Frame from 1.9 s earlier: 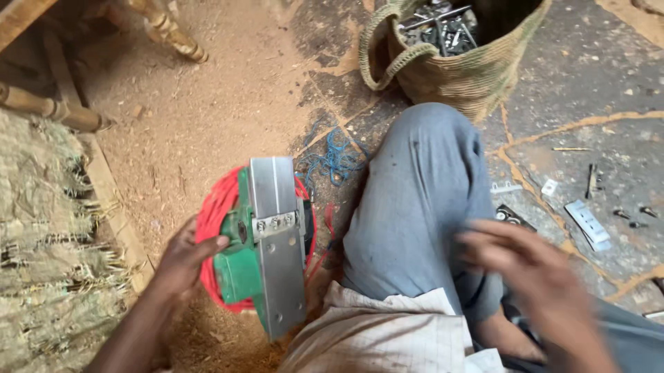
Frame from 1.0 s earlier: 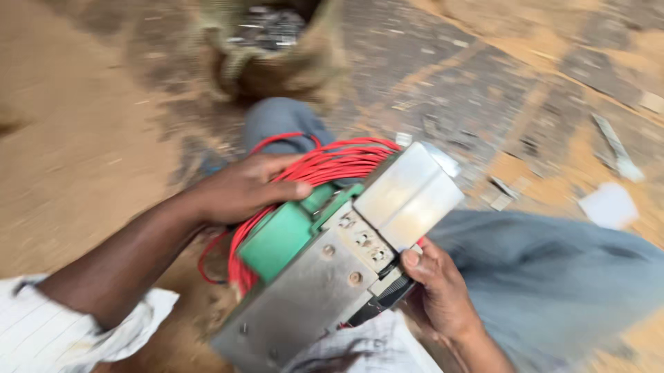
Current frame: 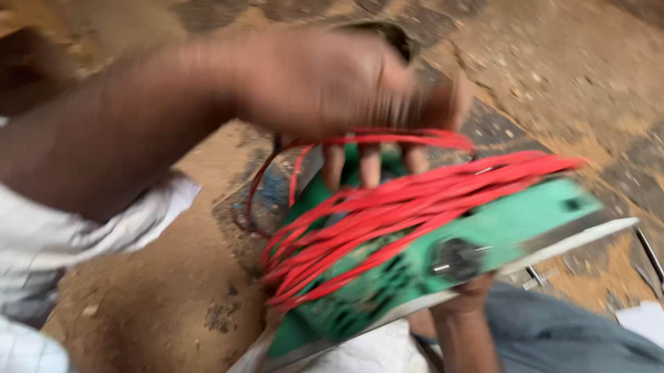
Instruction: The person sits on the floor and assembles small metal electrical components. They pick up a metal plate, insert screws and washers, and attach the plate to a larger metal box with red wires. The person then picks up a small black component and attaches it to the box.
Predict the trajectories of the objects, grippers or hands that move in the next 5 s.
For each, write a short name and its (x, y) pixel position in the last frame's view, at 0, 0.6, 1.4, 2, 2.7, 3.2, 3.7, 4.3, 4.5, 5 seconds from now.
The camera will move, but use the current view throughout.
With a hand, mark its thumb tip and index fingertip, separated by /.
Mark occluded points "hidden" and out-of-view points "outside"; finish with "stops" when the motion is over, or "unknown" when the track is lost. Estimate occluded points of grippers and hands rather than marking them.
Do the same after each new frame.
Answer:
green electric planer: (436, 259) (460, 131) (572, 245) (440, 257) (403, 274) (416, 276) (432, 308) (429, 300) (444, 280) (460, 260)
red power cord: (399, 207) (503, 132) (597, 197) (414, 228) (377, 207) (401, 204) (463, 274) (444, 271) stops
slotted silver planer blade: outside outside outside outside outside outside outside outside outside (525, 327)
left hand: (444, 145)/(418, 166) (75, 215)/(53, 185) (455, 267)/(455, 263) (549, 161)/(531, 148) (325, 199)/(341, 192) (276, 190)/(281, 184) (412, 251)/(413, 231) (429, 269)/(439, 261) (435, 269)/(459, 249) (456, 224)/(454, 216)
right hand: (480, 259)/(448, 211) (541, 192)/(515, 121) (526, 233)/(494, 202) (511, 248)/(481, 218) (458, 299)/(432, 273) (468, 305)/(448, 283) (452, 366)/(447, 348) outside (511, 343)/(543, 329) outside

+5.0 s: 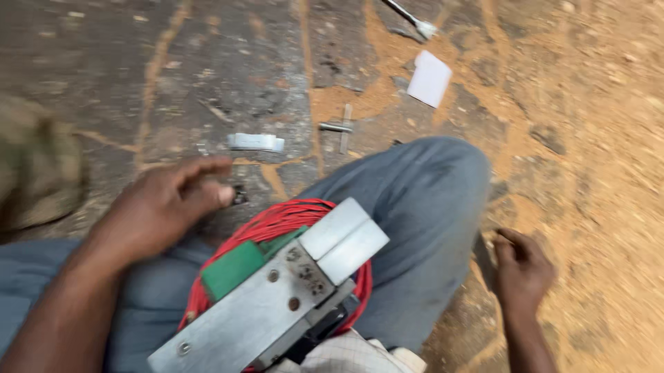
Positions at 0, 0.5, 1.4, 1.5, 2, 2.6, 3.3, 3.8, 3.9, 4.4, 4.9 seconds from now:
slotted silver planer blade: (373, 171) (284, 153) (261, 122) (274, 111) (268, 114) (276, 105) (270, 119) (274, 131) (273, 133) (141, 61) (131, 56)
narrow dark metal bracket: hidden hidden hidden hidden (215, 114) (235, 115) (243, 116) (251, 122) (250, 124) (104, 69) (84, 60)
left hand: (234, 195)/(228, 170) (175, 109)/(156, 94) (196, 172)/(190, 166) (195, 176)/(191, 169) (214, 118)/(220, 120) (236, 124)/(243, 111) (247, 132)/(252, 129) (254, 136)/(258, 139) (256, 138)/(257, 143) (110, 73)/(126, 85) (99, 67)/(118, 79)
right hand: (503, 237)/(503, 230) (285, 137)/(279, 120) (272, 124)/(273, 120) (283, 115)/(285, 120) (278, 122)/(272, 123) (282, 116)/(277, 118) (267, 129)/(264, 122) (266, 125)/(266, 133) (261, 124)/(261, 131) (292, 89)/(293, 90) (232, 121)/(247, 115)

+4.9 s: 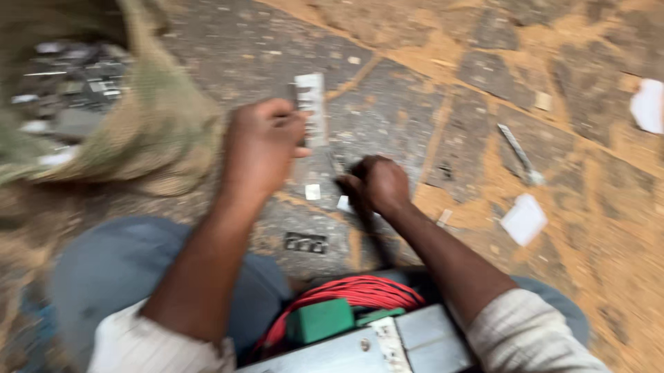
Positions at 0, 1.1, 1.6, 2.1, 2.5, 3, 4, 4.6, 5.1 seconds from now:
slotted silver planer blade: (312, 109) (376, 168) (380, 155) (379, 146) (377, 144) (378, 142) (384, 137) stops
narrow dark metal bracket: (296, 106) (364, 160) (368, 162) (369, 156) (365, 155) (366, 155) (372, 149) stops
left hand: (304, 116)/(306, 127) (367, 171)/(362, 176) (371, 176)/(362, 180) (371, 176)/(363, 168) (370, 174)/(362, 166) (370, 173)/(361, 164) (373, 165)/(362, 158) (373, 165)/(364, 157) (378, 167)/(367, 160)
right hand: (341, 179)/(353, 179) (442, 130)/(442, 128) (380, 173)/(381, 163) (380, 169)/(378, 154) (378, 171)/(375, 151) (384, 173)/(380, 150) (381, 162)/(388, 154) (382, 162)/(391, 150) (384, 157)/(392, 158)

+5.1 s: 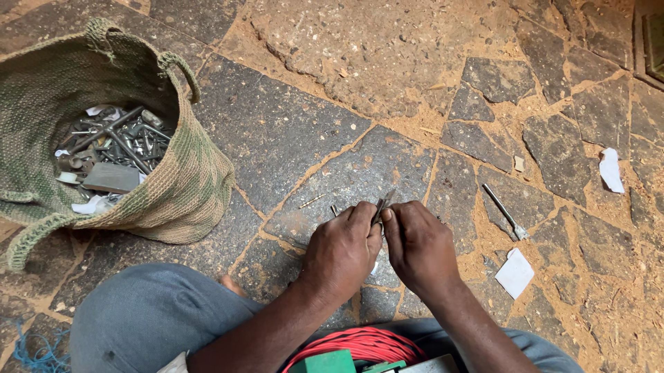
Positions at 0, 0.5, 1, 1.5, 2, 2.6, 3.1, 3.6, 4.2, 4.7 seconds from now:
slotted silver planer blade: (387, 199) (383, 198) (383, 199) (382, 198) (385, 198) (386, 199) (381, 200) (374, 202) (338, 177) (348, 184)
narrow dark metal bracket: (378, 210) (374, 209) (372, 211) (373, 210) (375, 210) (375, 210) (370, 210) (363, 202) (324, 176) (335, 184)
left hand: (379, 226)/(369, 220) (376, 226)/(367, 219) (377, 227)/(368, 218) (379, 227)/(369, 216) (378, 226)/(368, 218) (378, 226)/(368, 218) (375, 227)/(367, 218) (369, 214)/(361, 211) (335, 185)/(334, 185) (341, 186)/(344, 186)
right hand: (384, 217)/(391, 218) (379, 220)/(388, 211) (381, 219)/(389, 213) (381, 223)/(386, 211) (383, 222)/(389, 212) (382, 220)/(390, 217) (380, 222)/(385, 213) (386, 211)/(394, 211) (452, 220)/(457, 222) (429, 222)/(440, 225)

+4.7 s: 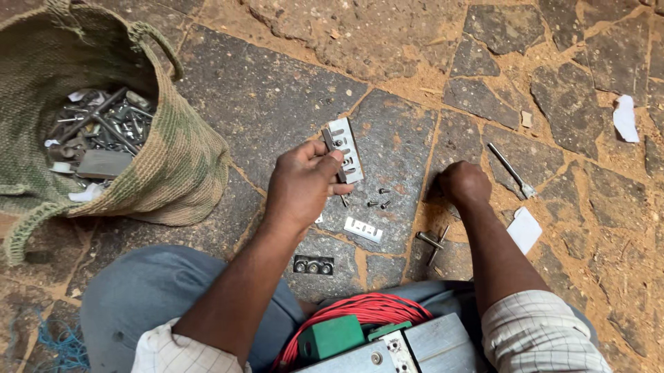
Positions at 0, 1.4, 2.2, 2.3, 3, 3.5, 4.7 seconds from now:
slotted silver planer blade: (347, 150) (367, 166) (369, 158) stops
narrow dark metal bracket: (333, 151) (354, 164) stops
small dark screw: (338, 143) (363, 162) hidden hidden hidden hidden hidden
left hand: (339, 152)/(343, 152) (364, 170)/(363, 178) (367, 173)/(363, 184) (367, 174)/(362, 185) (363, 173)/(358, 184) (365, 177)/(362, 188) (365, 171)/(361, 181)
right hand: (434, 184)/(445, 187) (374, 189)/(373, 179) (376, 194)/(375, 179) (377, 194)/(375, 179) (379, 198)/(373, 179) (376, 191)/(385, 190) (375, 194)/(376, 182)

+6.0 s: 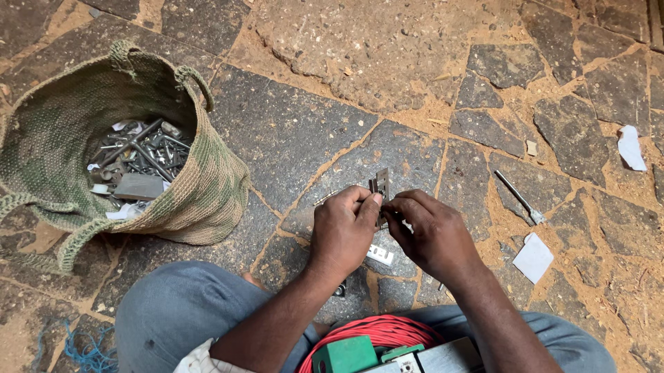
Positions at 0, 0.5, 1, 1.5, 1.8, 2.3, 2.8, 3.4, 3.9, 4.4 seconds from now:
right hand: (387, 220)/(391, 209) (387, 220)/(392, 207) (386, 219)/(392, 209) (387, 221)/(392, 211) (387, 222)/(392, 209) (388, 219)/(395, 212) (386, 208)/(401, 221) (382, 217)/(400, 219) stops

